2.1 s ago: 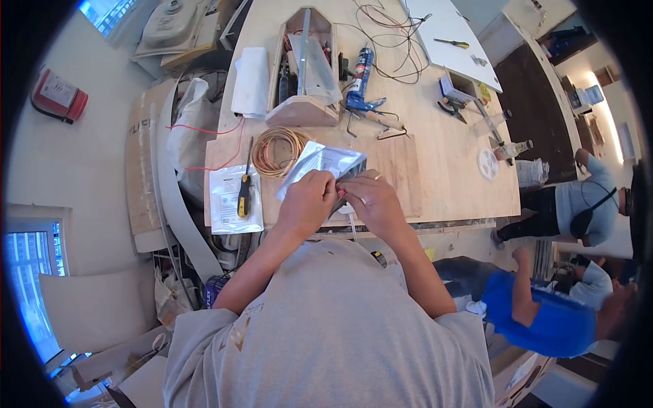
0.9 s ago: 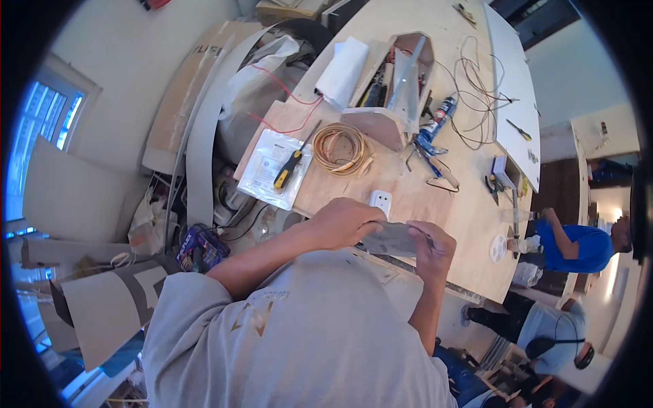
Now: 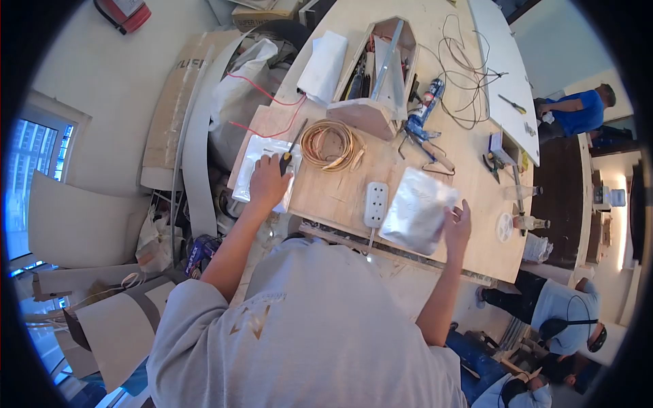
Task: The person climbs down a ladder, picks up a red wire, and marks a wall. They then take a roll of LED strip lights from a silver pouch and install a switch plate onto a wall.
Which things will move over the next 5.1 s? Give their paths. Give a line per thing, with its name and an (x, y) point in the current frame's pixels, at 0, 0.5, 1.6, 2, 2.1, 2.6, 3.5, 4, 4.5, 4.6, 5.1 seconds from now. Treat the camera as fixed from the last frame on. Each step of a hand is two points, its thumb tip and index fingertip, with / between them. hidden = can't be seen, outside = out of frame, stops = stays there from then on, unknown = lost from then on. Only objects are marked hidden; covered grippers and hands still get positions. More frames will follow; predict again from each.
silver foil pouch: (418, 211) (402, 201) stops
black and yellow screwdriver: (288, 156) (276, 183) (290, 122) (252, 118) (236, 132) (184, 180) (182, 197) (246, 140) (261, 163) (255, 157) (269, 161)
yellow-handled tin snips: (359, 82) (359, 82) (360, 41) (267, 116) (248, 124) (197, 170) (194, 192) (260, 138) (260, 195) (254, 187) (279, 161)
wooden wire brush: hidden hidden (303, 32) (303, 32) (303, 32) (345, 35) (350, 66) outside (238, 119) (235, 118) (217, 90)
left hand: (290, 175)/(278, 157) (276, 193)/(273, 194) (286, 113)/(304, 112) (263, 119)/(284, 101) (247, 139)/(270, 116) (200, 185)/(214, 157) (198, 203)/(208, 178) (247, 134)/(279, 137) (258, 173)/(289, 167) (255, 166)/(286, 158) (272, 168)/(297, 161)
right hand: (450, 209)/(461, 202) (366, 159)/(369, 148) (370, 47)/(380, 42) (328, 95)/(335, 81) (346, 84)/(351, 78) (362, 70)/(365, 69) (364, 69)/(370, 66) (286, 112)/(273, 96) (271, 209)/(251, 187) (268, 209)/(252, 182) (282, 183)/(272, 152)

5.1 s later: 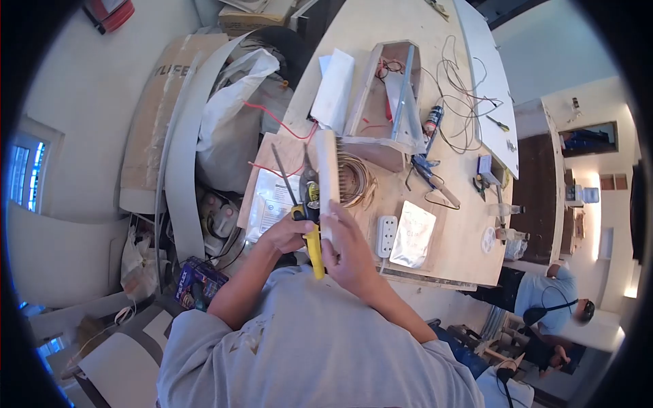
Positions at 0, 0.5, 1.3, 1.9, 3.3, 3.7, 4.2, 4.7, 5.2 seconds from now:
silver foil pouch: (413, 235) (413, 235) (413, 235) (413, 235) (456, 151) (390, 102) (385, 113) stops
black and yellow screwdriver: (297, 209) (307, 238) hidden hidden hidden hidden hidden hidden hidden
yellow-handled tin snips: (312, 212) (407, 225) (428, 262) (456, 245) (286, 202) (227, 236) (237, 213) (250, 211) (326, 194)
wooden wire brush: (330, 194) (343, 201) (338, 220) (361, 220) (247, 198) (203, 235) (211, 212) (225, 212) (296, 194)
long translucent plastic sleeve: (405, 110) (405, 110) (460, 148) (341, 201) (262, 180) (225, 208) (230, 194) (242, 200) (313, 180)
coil of LED strip: (351, 180) (351, 180) (351, 180) (351, 180) (351, 180) (351, 180) (345, 175) (347, 177) (388, 188)
left hand: (311, 224)/(327, 208) (307, 215)/(325, 196) (304, 233)/(337, 206) (292, 221)/(320, 188) (215, 230)/(236, 177) (190, 268)/(210, 212) (197, 248)/(212, 199) (209, 241)/(222, 197) (285, 235)/(294, 198)
right hand: (328, 243)/(324, 217) (315, 249)/(313, 222) (469, 167)/(469, 169) (417, 254)/(433, 246) (479, 170)/(489, 159) (407, 98)/(409, 88) (354, 170)/(364, 159) (362, 168)/(364, 161) (405, 187)/(403, 179)

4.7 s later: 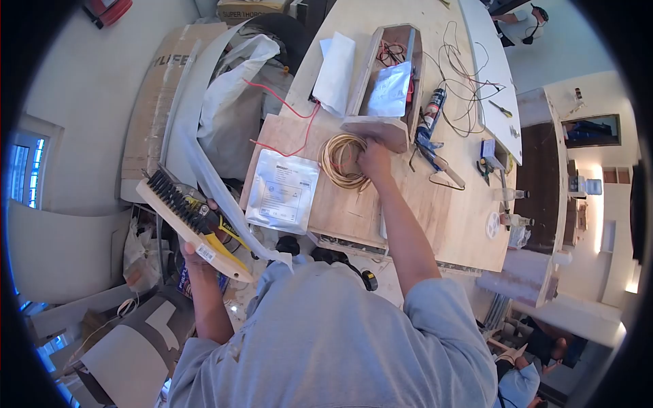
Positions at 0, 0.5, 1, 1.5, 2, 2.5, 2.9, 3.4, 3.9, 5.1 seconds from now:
silver foil pouch: (283, 192) (283, 192) (283, 192) (283, 192) (279, 185) (306, 193) (353, 210) (358, 210) (361, 208) (358, 201)
yellow-handled tin snips: (214, 227) (296, 215) (383, 215) (441, 247) stops
wooden wire brush: (191, 226) (259, 205) (369, 185) (386, 178) stops
long translucent plastic sleeve: (222, 199) (302, 174) (354, 171) (369, 165) stops
coil of LED strip: (347, 161) (393, 175) (428, 219) (405, 217) (405, 226) (411, 241) (392, 246) (393, 255) (402, 249) (390, 239)
left hand: (188, 248)/(202, 196) (268, 240)/(281, 194) (369, 197)/(351, 186) (315, 191)/(299, 178) (315, 190)/(302, 181) (324, 197)/(318, 199) (365, 208)/(365, 207) (379, 219)/(374, 208) (380, 218)/(379, 213) (371, 213)/(365, 211)
right hand: (364, 151)/(367, 144) (411, 174)/(409, 165) (440, 214)/(437, 212) (416, 203)/(410, 200) (411, 214)/(405, 203) (415, 222)/(406, 210) (400, 218)/(386, 213) (390, 234)/(388, 223) (403, 230)/(392, 220) (388, 220)/(387, 211)

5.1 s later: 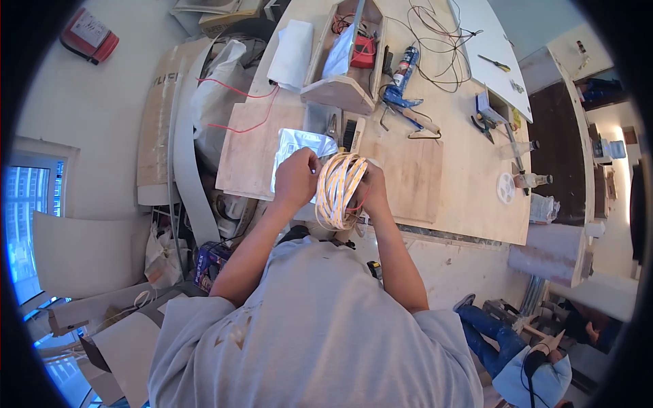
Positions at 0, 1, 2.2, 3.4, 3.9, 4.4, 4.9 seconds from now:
silver foil pouch: (303, 156) (305, 135) (311, 147) (345, 149) (332, 150) stops
coil of LED strip: (341, 191) (344, 184) (437, 183) (437, 183) (421, 181) (444, 187) (408, 185)
left hand: (320, 166)/(313, 165) (321, 150)/(322, 143) (339, 166)/(341, 158) (351, 147)/(354, 144) (343, 149)/(342, 147) (412, 190)/(399, 151) (418, 184)/(416, 182)
right hand: (345, 174)/(344, 165) (346, 167)/(350, 157) (352, 194)/(345, 181) (424, 190)/(441, 175) (436, 181)/(445, 178) (463, 192)/(465, 187) (420, 191)/(430, 174)

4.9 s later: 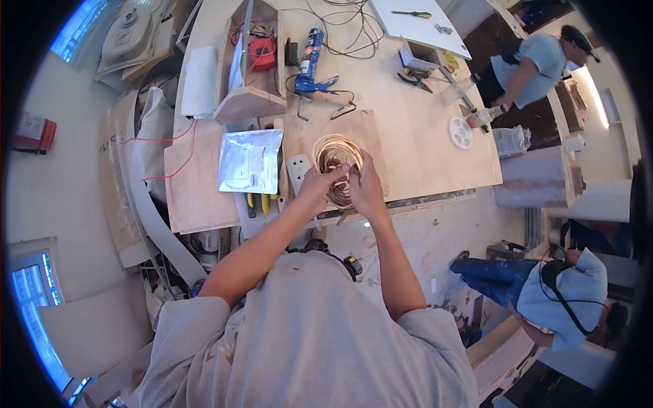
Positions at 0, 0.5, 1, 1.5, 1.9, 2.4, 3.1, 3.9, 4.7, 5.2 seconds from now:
silver foil pouch: (250, 161) (250, 161) (250, 161) (241, 161) (235, 160) (231, 159) (234, 158) (224, 169) (236, 170) (234, 177)
coil of LED strip: (338, 168) (316, 173) (320, 163) (319, 164) (303, 162) (306, 166) (296, 164) (280, 175) (302, 180) (287, 185)
left hand: (345, 164)/(345, 163) (318, 163)/(328, 166) (334, 165)/(332, 156) (274, 175)/(260, 158) (266, 164)/(252, 156) (264, 160)/(259, 161) (258, 162)/(258, 167) (251, 169)/(250, 168) (258, 179)/(255, 174) (268, 184)/(259, 185)
right hand: (351, 170)/(357, 149) (311, 203)/(330, 147) (311, 177)/(327, 137) (316, 177)/(321, 138) (301, 177)/(302, 137) (304, 181)/(306, 143) (294, 179)/(293, 138) (291, 189)/(280, 147) (306, 192)/(297, 153) (290, 195)/(277, 166)

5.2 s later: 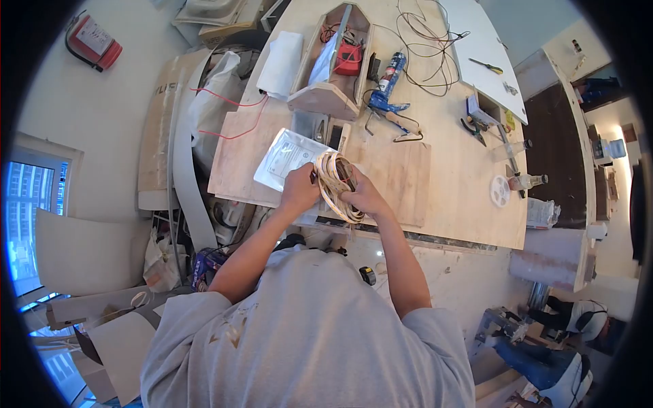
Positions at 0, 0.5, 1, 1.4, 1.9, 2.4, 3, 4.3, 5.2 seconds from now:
silver foil pouch: (292, 161) (280, 163) (313, 155) (328, 167) (348, 147) (324, 153) (311, 153) (305, 153) (311, 158)
coil of LED strip: (340, 186) (337, 192) (347, 192) (337, 206) (336, 202) (337, 201) (347, 201) (355, 207) (356, 195)
left hand: (324, 178)/(314, 176) (313, 179)/(318, 153) (325, 181)/(326, 165) (340, 205)/(344, 167) (322, 170)/(331, 142) (313, 166)/(320, 140) (314, 168)/(319, 156) (334, 188)/(344, 171) (332, 188)/(336, 168)
right hand: (341, 195)/(338, 165) (339, 200)/(339, 166) (349, 206)/(352, 170) (354, 229)/(342, 187) (351, 224)/(334, 191) (342, 216)/(335, 174) (350, 216)/(344, 178) (354, 210)/(353, 188) (354, 199)/(355, 175)

